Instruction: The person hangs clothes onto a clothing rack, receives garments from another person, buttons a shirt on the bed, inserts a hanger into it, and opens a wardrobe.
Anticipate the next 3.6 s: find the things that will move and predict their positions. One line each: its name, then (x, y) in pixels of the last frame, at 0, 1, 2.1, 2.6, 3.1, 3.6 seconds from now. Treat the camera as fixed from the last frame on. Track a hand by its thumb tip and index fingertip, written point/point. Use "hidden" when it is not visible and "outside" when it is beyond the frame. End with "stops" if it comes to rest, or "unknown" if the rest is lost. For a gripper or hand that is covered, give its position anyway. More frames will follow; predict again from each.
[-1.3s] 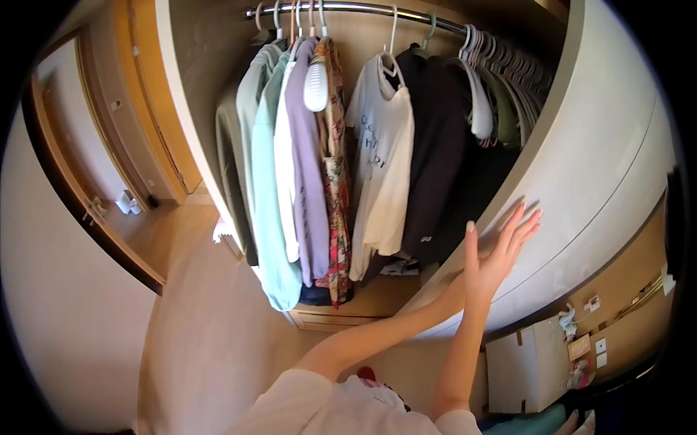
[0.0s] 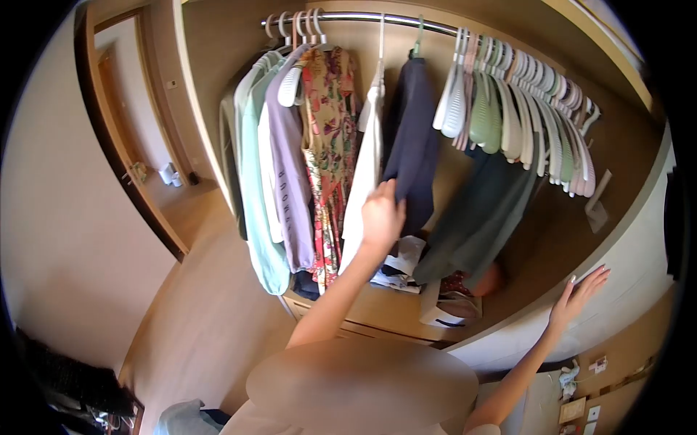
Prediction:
white collared shirt on a hanger: hidden outside outside outside hidden (170, 432)
left hand: (402, 196)/(392, 181) (255, 338)/(249, 331) outside unknown
right hand: (575, 275)/(602, 263) (294, 263)/(284, 242) outside unknown

